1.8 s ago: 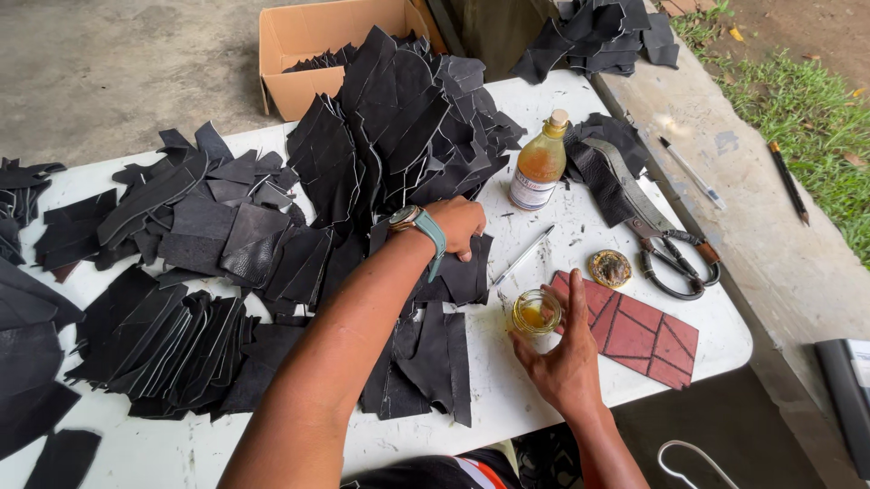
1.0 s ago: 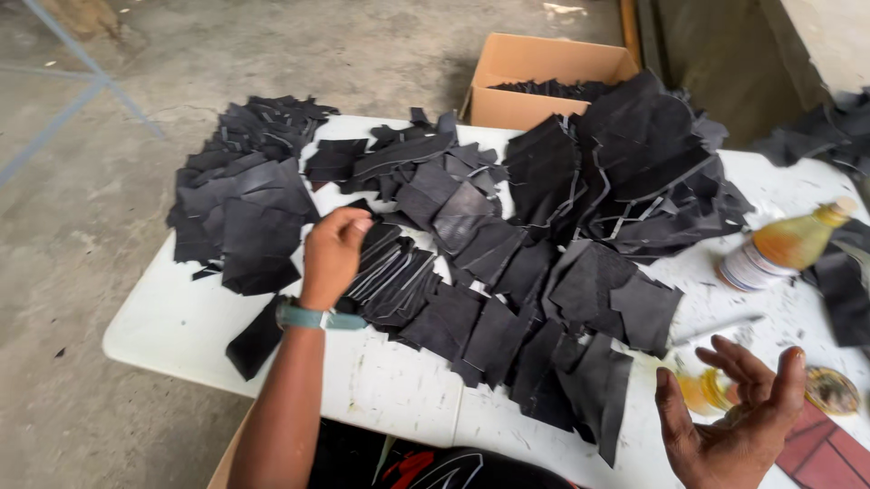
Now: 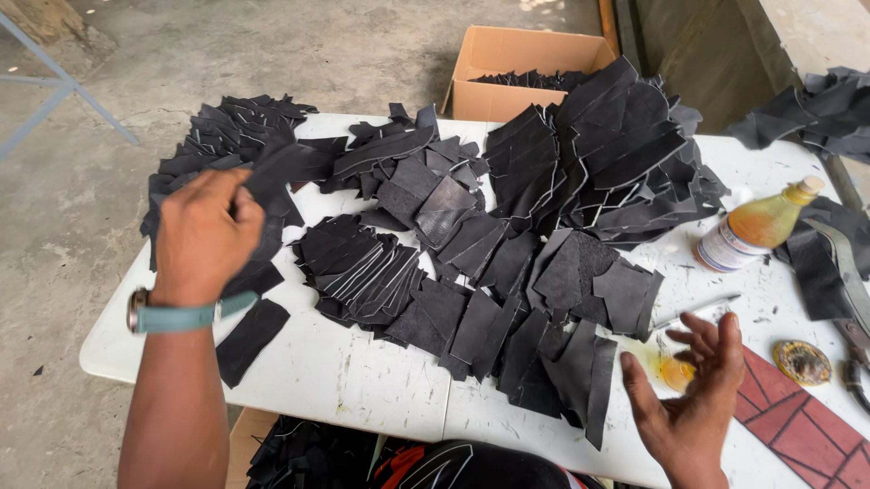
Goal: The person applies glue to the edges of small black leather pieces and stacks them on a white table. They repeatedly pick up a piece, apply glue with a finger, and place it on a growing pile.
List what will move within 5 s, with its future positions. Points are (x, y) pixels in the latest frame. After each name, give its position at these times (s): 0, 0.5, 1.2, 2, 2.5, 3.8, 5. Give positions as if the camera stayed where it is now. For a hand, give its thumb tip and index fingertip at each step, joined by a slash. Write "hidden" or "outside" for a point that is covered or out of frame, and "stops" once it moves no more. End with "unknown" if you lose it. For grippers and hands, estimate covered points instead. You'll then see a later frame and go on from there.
bunch of curved black leather pieces: (279, 170) (597, 353) (612, 356) (574, 360) (576, 365) (591, 359) (592, 357)
left hand: (242, 194)/(245, 172) (566, 389)/(586, 308) (555, 345)/(529, 348) (535, 348)/(519, 351) (566, 379)/(558, 349) (568, 369)/(552, 356) (562, 360)/(556, 355)
right hand: (623, 359)/(733, 311) (608, 361)/(694, 292) (632, 377)/(723, 306) (635, 366)/(699, 320) (639, 361)/(678, 314) (645, 368)/(715, 311) (765, 464)/(746, 397)

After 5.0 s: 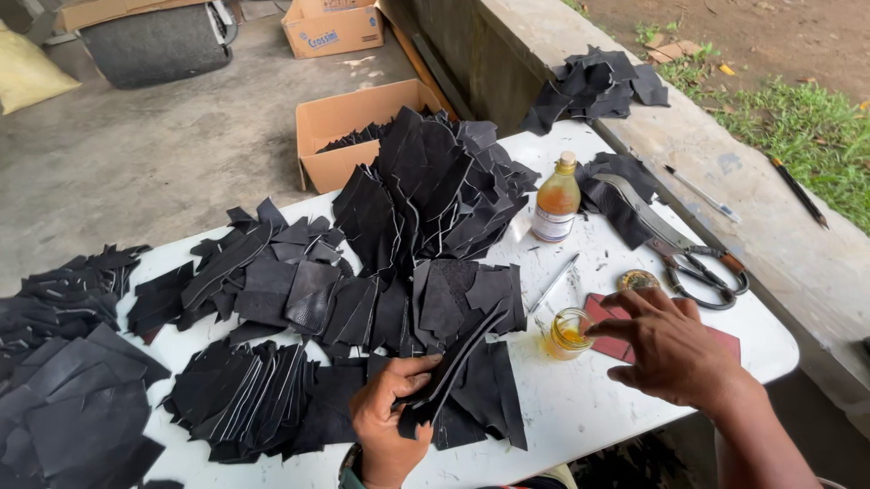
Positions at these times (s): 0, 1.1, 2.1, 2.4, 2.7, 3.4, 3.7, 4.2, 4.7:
bunch of curved black leather pieces: (449, 369) (446, 380) (459, 380) (452, 382) (448, 380) (434, 379) (442, 381) stops
left hand: (427, 384)/(416, 385) (424, 397)/(409, 397) (432, 396)/(417, 403) (428, 387)/(417, 395) (428, 391)/(415, 390) (420, 385)/(400, 399) (420, 390)/(405, 401) (426, 389)/(408, 399) (434, 388)/(411, 395)
right hand: (615, 382)/(584, 334) (567, 371)/(561, 325) (553, 456)/(528, 329) (510, 460)/(478, 351) outside/(436, 403) (568, 370)/(551, 332) (580, 366)/(555, 326) (531, 440)/(511, 333) (494, 448)/(466, 366)

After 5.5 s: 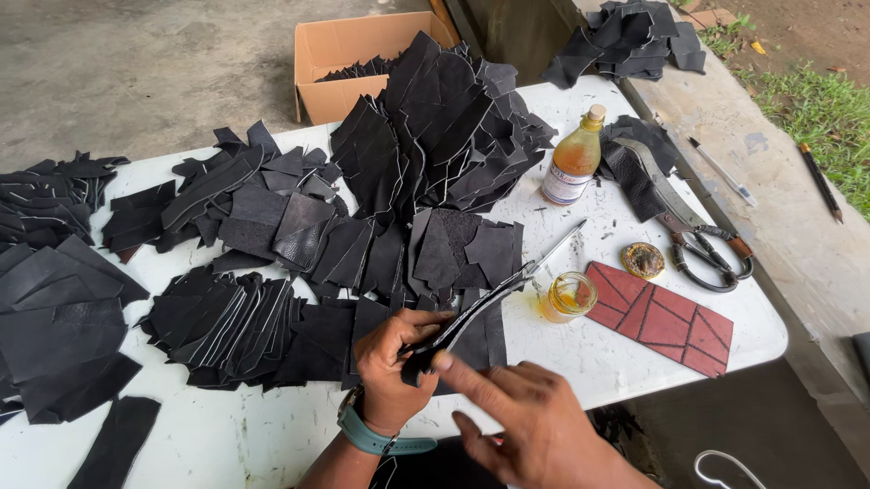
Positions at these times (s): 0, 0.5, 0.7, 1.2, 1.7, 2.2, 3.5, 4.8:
left hand: (448, 336)/(424, 339) (437, 334)/(418, 338) (441, 334)/(420, 338) (450, 330)/(430, 332) (444, 334)/(424, 334) (438, 351)/(414, 347) (437, 335)/(427, 336) (444, 342)/(431, 347)
right hand: (464, 419)/(445, 350) (596, 318)/(593, 304) (591, 314)/(589, 303) (491, 447)/(457, 352) (467, 432)/(436, 375) (508, 367)/(505, 298) (481, 405)/(465, 346) (587, 381)/(568, 303)

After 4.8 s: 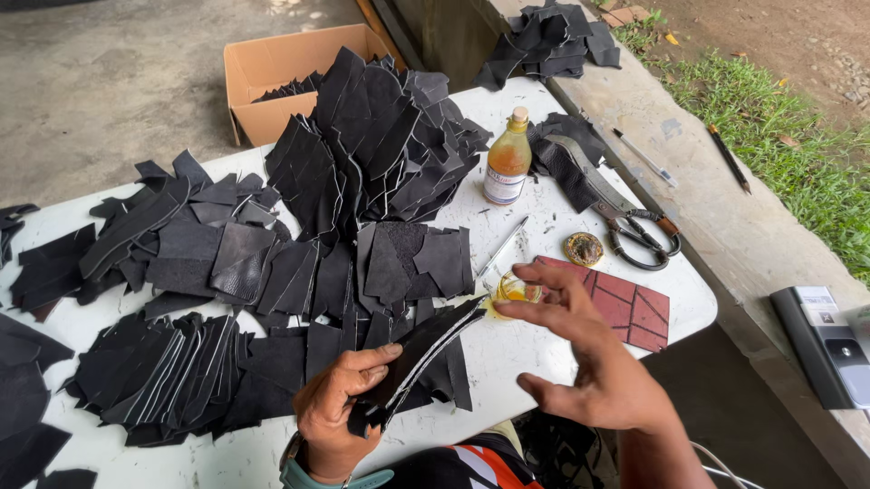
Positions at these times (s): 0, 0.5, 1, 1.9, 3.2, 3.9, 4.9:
bunch of curved black leather pieces: (415, 359) (409, 362) (404, 365) (398, 359) (391, 360) (387, 356) (407, 362)
left hand: (389, 366)/(375, 374) (385, 373)/(370, 381) (386, 366)/(371, 374) (374, 388)/(358, 380) (365, 365)/(344, 379) (367, 364)/(349, 367) (384, 371)/(362, 378)
right hand: (529, 387)/(502, 312) (482, 408)/(449, 346) (455, 424)/(418, 381) (484, 368)/(478, 311) (485, 362)/(477, 304) (496, 358)/(485, 311) (515, 390)/(489, 318)

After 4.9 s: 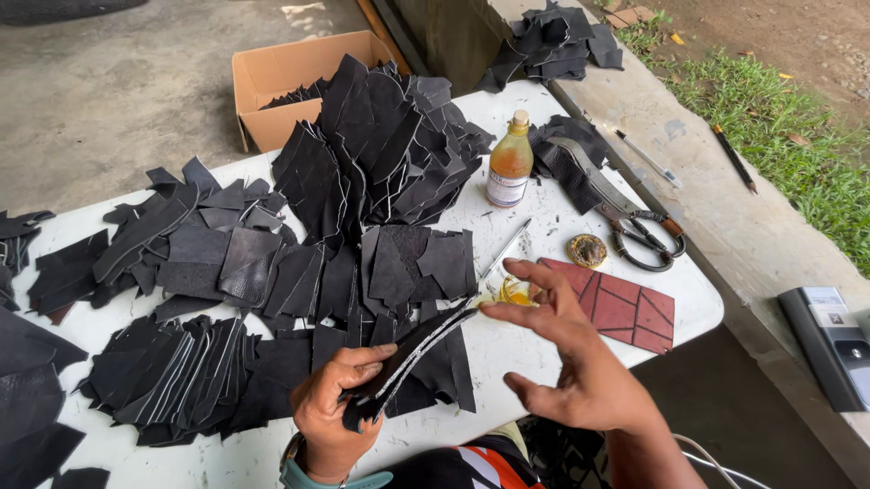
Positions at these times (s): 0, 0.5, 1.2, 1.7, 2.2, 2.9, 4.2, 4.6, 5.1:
bunch of curved black leather pieces: (408, 357) (399, 360) (401, 362) (397, 361) (399, 356) (402, 354) (331, 322) (351, 307) (399, 271)
left hand: (386, 367)/(365, 373) (378, 367)/(356, 375) (380, 385)/(358, 380) (379, 373)/(355, 378) (374, 367)/(354, 378) (383, 358)/(367, 362) (303, 323)/(283, 322) (333, 305)/(330, 278) (391, 262)/(399, 230)
right hand: (515, 385)/(487, 314) (515, 376)/(492, 318) (492, 362)/(478, 295) (492, 381)/(472, 314) (484, 356)/(477, 287) (441, 410)/(411, 371) (511, 324)/(552, 245) (476, 331)/(515, 256) (454, 321)/(477, 258)

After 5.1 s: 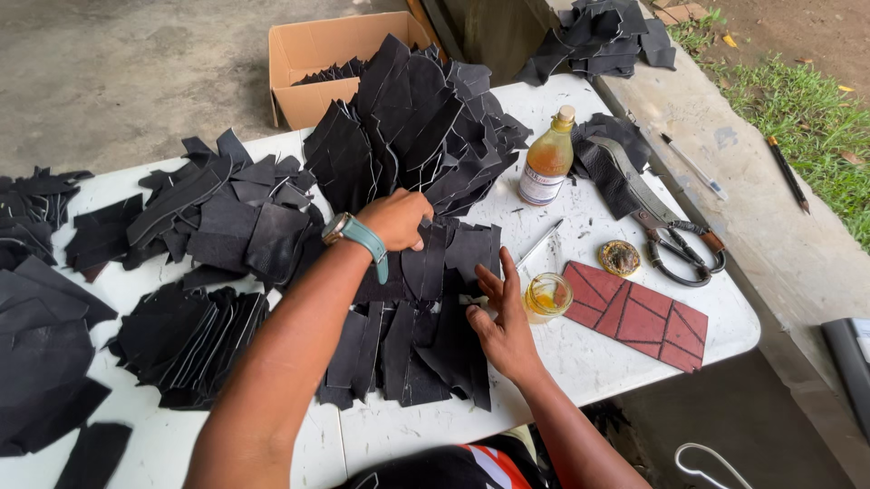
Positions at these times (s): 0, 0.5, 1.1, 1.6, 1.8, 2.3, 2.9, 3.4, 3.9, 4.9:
bunch of angular black leather pieces: hidden hidden hidden (119, 318) (141, 324) (36, 312) (411, 341) (447, 326) (436, 324) (437, 335)
left hand: (418, 251)/(428, 220) (417, 233)/(424, 214) (411, 342)/(402, 321) (170, 336)/(151, 320) (180, 347)/(170, 336) outside (384, 322)/(387, 304) (408, 331)/(389, 323) (393, 322)/(383, 318) (394, 336)/(374, 323)
right hand: (478, 315)/(507, 254) (479, 316)/(509, 247) (499, 317)/(541, 250) (519, 307)/(566, 245) (516, 311)/(556, 242) (518, 309)/(554, 241) (448, 334)/(483, 235) (480, 321)/(516, 255) (472, 329)/(502, 263) (478, 334)/(495, 274)

